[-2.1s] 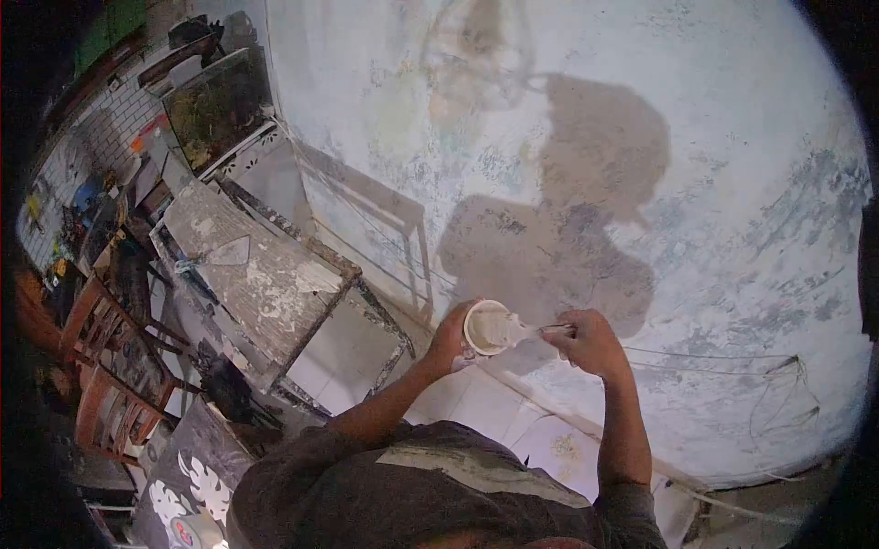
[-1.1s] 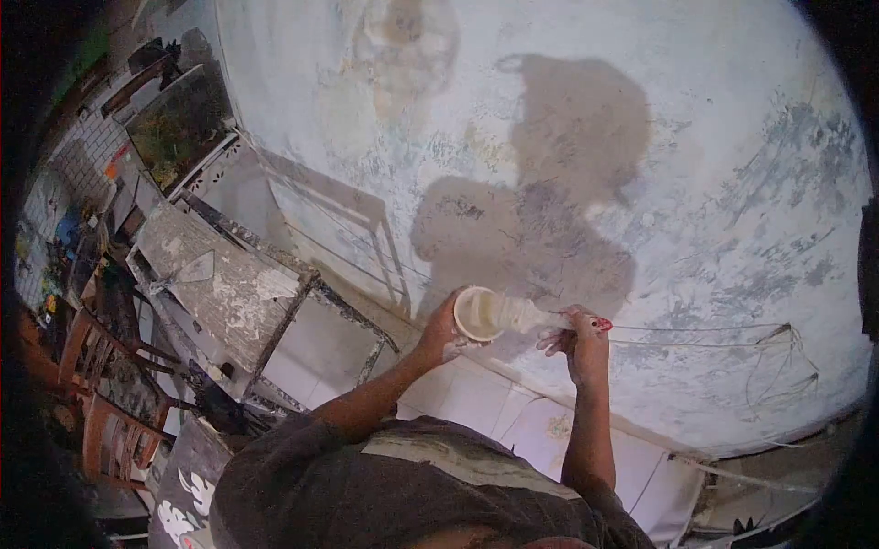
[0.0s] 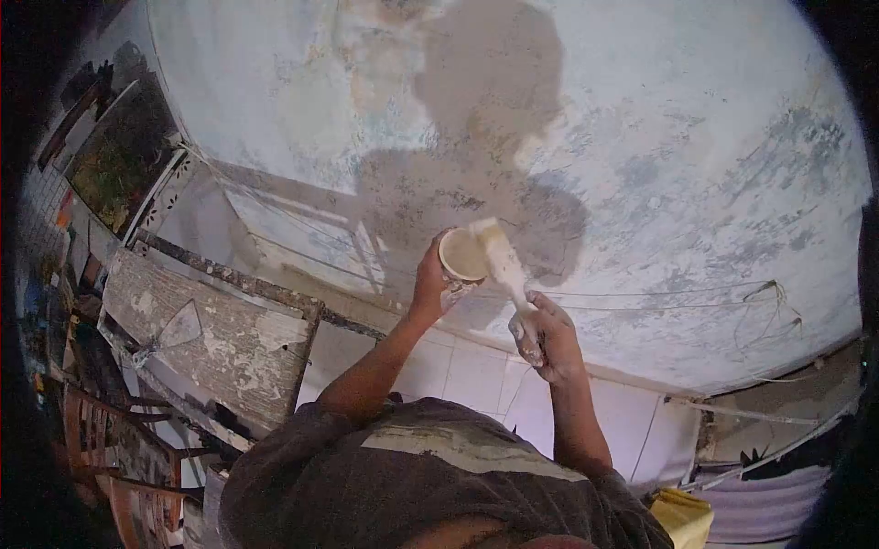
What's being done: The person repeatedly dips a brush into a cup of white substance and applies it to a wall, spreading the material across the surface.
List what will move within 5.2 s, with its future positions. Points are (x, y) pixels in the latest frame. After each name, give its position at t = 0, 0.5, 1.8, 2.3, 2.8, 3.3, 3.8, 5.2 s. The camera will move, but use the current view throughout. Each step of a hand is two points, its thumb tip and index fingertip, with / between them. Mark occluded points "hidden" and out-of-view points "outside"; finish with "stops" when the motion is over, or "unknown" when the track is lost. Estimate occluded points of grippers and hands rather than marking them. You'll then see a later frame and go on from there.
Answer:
white plastic cup: (463, 255) (428, 251) (385, 284) (379, 290) (387, 292) (395, 276) (406, 279) (451, 315)
paint brush: (510, 272) (490, 177) (456, 189) (470, 176) (483, 174) (480, 192) (560, 200) (538, 262)
left hand: (480, 276)/(456, 232) (441, 267)/(419, 235) (393, 290)/(369, 260) (386, 300)/(367, 269) (393, 300)/(378, 273) (390, 276)/(383, 255) (416, 290)/(393, 257) (466, 330)/(437, 294)
right hand: (530, 307)/(520, 298) (482, 209)/(480, 211) (454, 189)/(448, 198) (463, 194)/(465, 191) (486, 174)/(480, 179) (471, 215)/(471, 213) (563, 210)/(554, 217) (527, 280)/(522, 284)

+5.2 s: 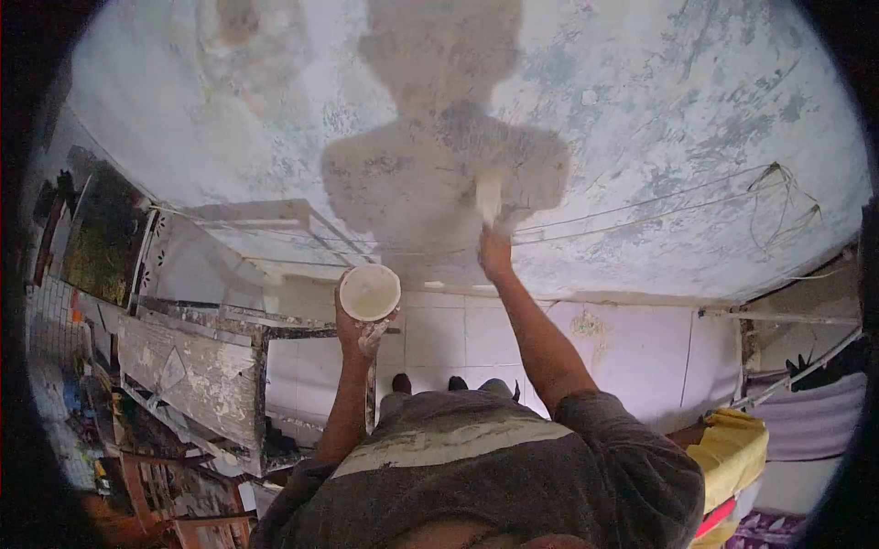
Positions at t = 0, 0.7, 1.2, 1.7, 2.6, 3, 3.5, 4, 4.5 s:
white plastic cup: (369, 294) (341, 278) (313, 292) (304, 293) (291, 297) (293, 298) (291, 296) (305, 294) (320, 296)
paint brush: (489, 203) (476, 102) (396, 172) (359, 152) (375, 143) (349, 159) (348, 156) (383, 235) (319, 299)
left hand: (387, 306)/(353, 275) (341, 286)/(328, 257) (305, 296)/(303, 274) (316, 307)/(294, 276) (311, 316)/(280, 277) (302, 313)/(282, 277) (302, 306)/(279, 275) (322, 312)/(289, 278) (337, 313)/(301, 279)
right hand: (481, 227)/(478, 232) (483, 135)/(482, 137) (390, 182)/(389, 198) (355, 178)/(360, 183) (368, 182)/(374, 173) (350, 164)/(351, 176) (344, 181)/(350, 188) (410, 276)/(404, 258) (353, 299)/(355, 284)

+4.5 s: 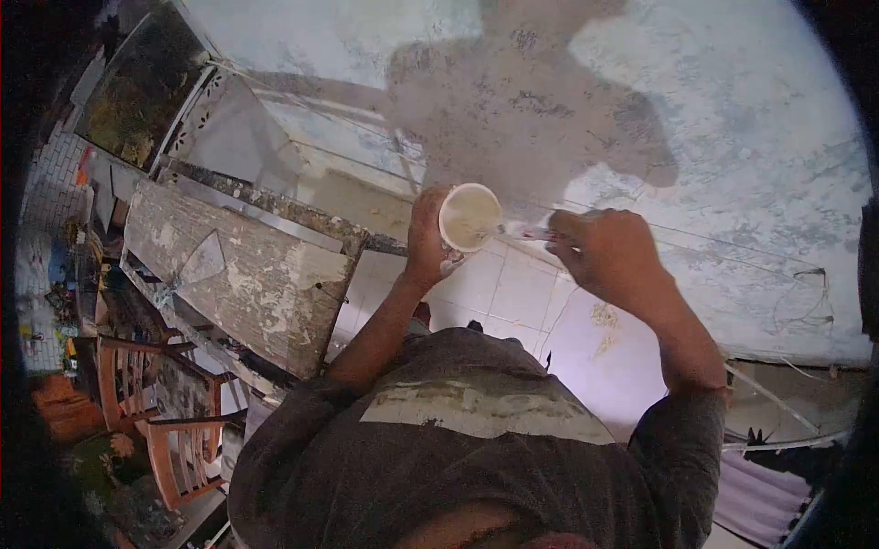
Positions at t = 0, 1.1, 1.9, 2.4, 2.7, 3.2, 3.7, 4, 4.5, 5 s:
white plastic cup: (468, 218) (478, 194) (433, 195) (420, 202) (415, 207) (418, 209) (412, 216) (431, 218) (442, 227) (469, 224)
paint brush: (508, 229) (539, 200) (493, 120) outside (509, 97) (502, 45) (508, 152) (547, 77) (535, 149) (615, 78)
left hand: (481, 243)/(453, 191) (501, 221)/(471, 170) (456, 215)/(414, 175) (438, 215)/(402, 179) (436, 223)/(399, 188) (409, 207)/(403, 191) (436, 236)/(394, 198) (451, 239)/(417, 199) (463, 252)/(428, 204) (489, 248)/(459, 202)
right hand: (561, 245)/(564, 230) (568, 235)/(562, 249) (482, 143)/(478, 151) (527, 18)/(506, 24) (498, 121)/(493, 126) (494, 67)/(483, 75) (499, 167)/(497, 172) (539, 100)/(523, 104) (521, 174)/(515, 179) (601, 109)/(584, 113)

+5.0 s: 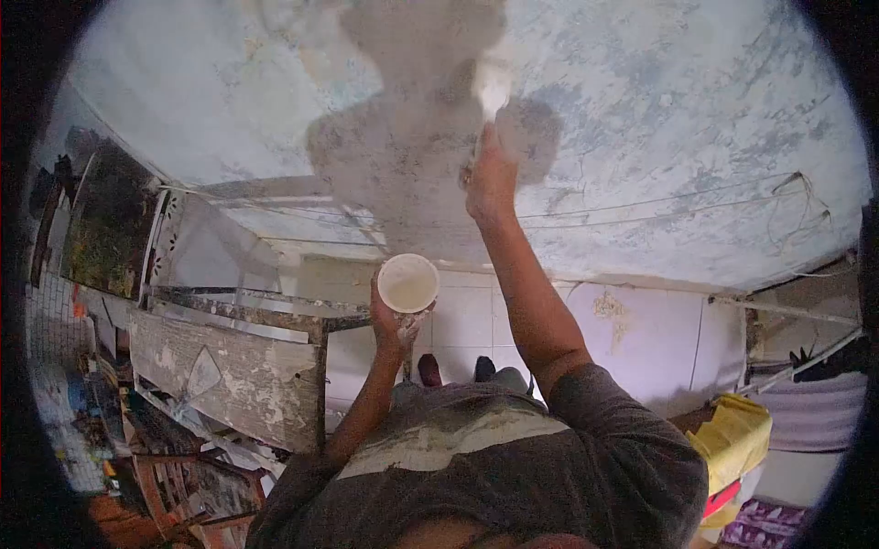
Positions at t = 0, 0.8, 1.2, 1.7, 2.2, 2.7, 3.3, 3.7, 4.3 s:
white plastic cup: (408, 284) (418, 277) (430, 276) (419, 270) (432, 269) (426, 265) (437, 264) (443, 257) (450, 257)
paint brush: (492, 93) (538, 168) (544, 133) (523, 177) (532, 143) (525, 160) (521, 178) (538, 175) (632, 44)
left hand: (432, 300)/(394, 266) (434, 294)/(404, 258) (446, 287)/(416, 257) (443, 289)/(404, 250) (455, 292)/(417, 248) (443, 284)/(413, 245) (460, 287)/(421, 243) (458, 277)/(435, 238) (470, 282)/(438, 236)
right hand: (489, 130)/(475, 141) (539, 179)/(536, 189) (542, 165)/(533, 174) (524, 186)/(521, 203) (530, 170)/(529, 178) (522, 171)/(520, 191) (522, 202)/(521, 210) (540, 184)/(537, 200) (620, 86)/(612, 93)

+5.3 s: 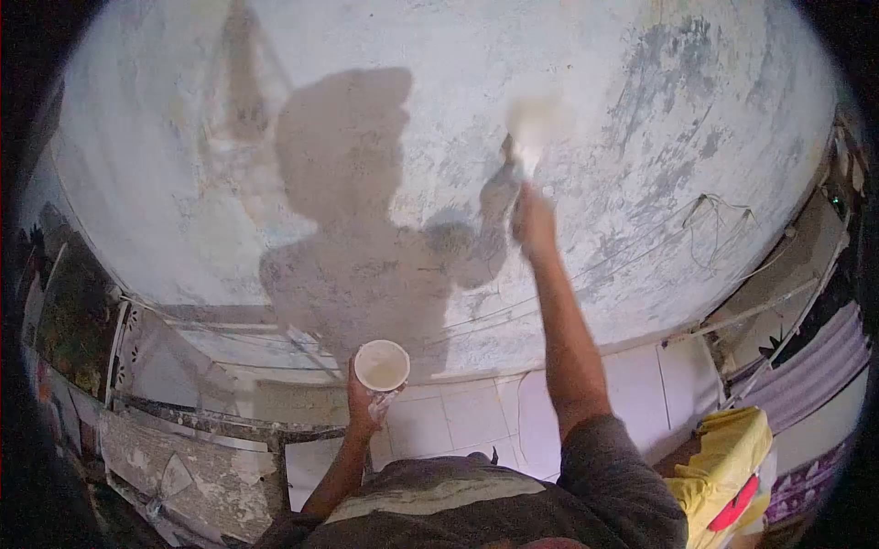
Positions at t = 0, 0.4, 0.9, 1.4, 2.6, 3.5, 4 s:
white plastic cup: (380, 366) (380, 366) (393, 366) (415, 376) (402, 371) (407, 335) (404, 347)
paint brush: (529, 144) (454, 361) (456, 339) (427, 373) (436, 354) (477, 305) (466, 322)
left hand: (397, 381)/(372, 352) (399, 384)/(368, 352) (410, 386)/(381, 352) (431, 397)/(406, 357) (426, 395)/(400, 353) (436, 361)/(398, 314) (434, 371)/(393, 321)
right hand: (516, 195)/(523, 190) (464, 379)/(469, 385) (493, 357)/(499, 343) (445, 370)/(444, 363) (444, 342)/(448, 346) (535, 286)/(521, 296) (524, 304)/(510, 312)

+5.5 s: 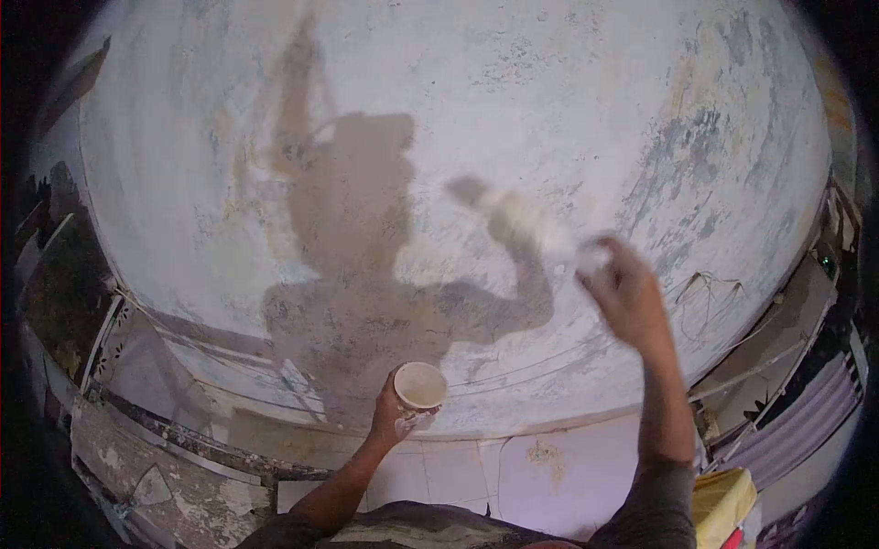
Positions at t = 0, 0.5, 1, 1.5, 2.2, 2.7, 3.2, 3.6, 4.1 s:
white plastic cup: (419, 387) (412, 391) (413, 394) (408, 394) (404, 390) (430, 401) (443, 398) (458, 399) (456, 405)
paint brush: (543, 231) (520, 98) (539, 106) (530, 81) (513, 286) (510, 390) (521, 395) (531, 395) (531, 402)
left hand: (439, 409)/(414, 369) (431, 411)/(406, 375) (431, 415)/(408, 379) (426, 414)/(401, 377) (419, 404)/(397, 372) (450, 422)/(421, 381) (465, 415)/(437, 381) (486, 417)/(450, 381) (481, 425)/(448, 387)
right hand: (586, 276)/(592, 247) (542, 158)/(540, 126) (570, 122)/(571, 110) (552, 113)/(553, 105) (558, 325)/(555, 295) (551, 412)/(543, 392) (560, 412)/(549, 394) (571, 413)/(561, 397) (574, 419)/(565, 402)

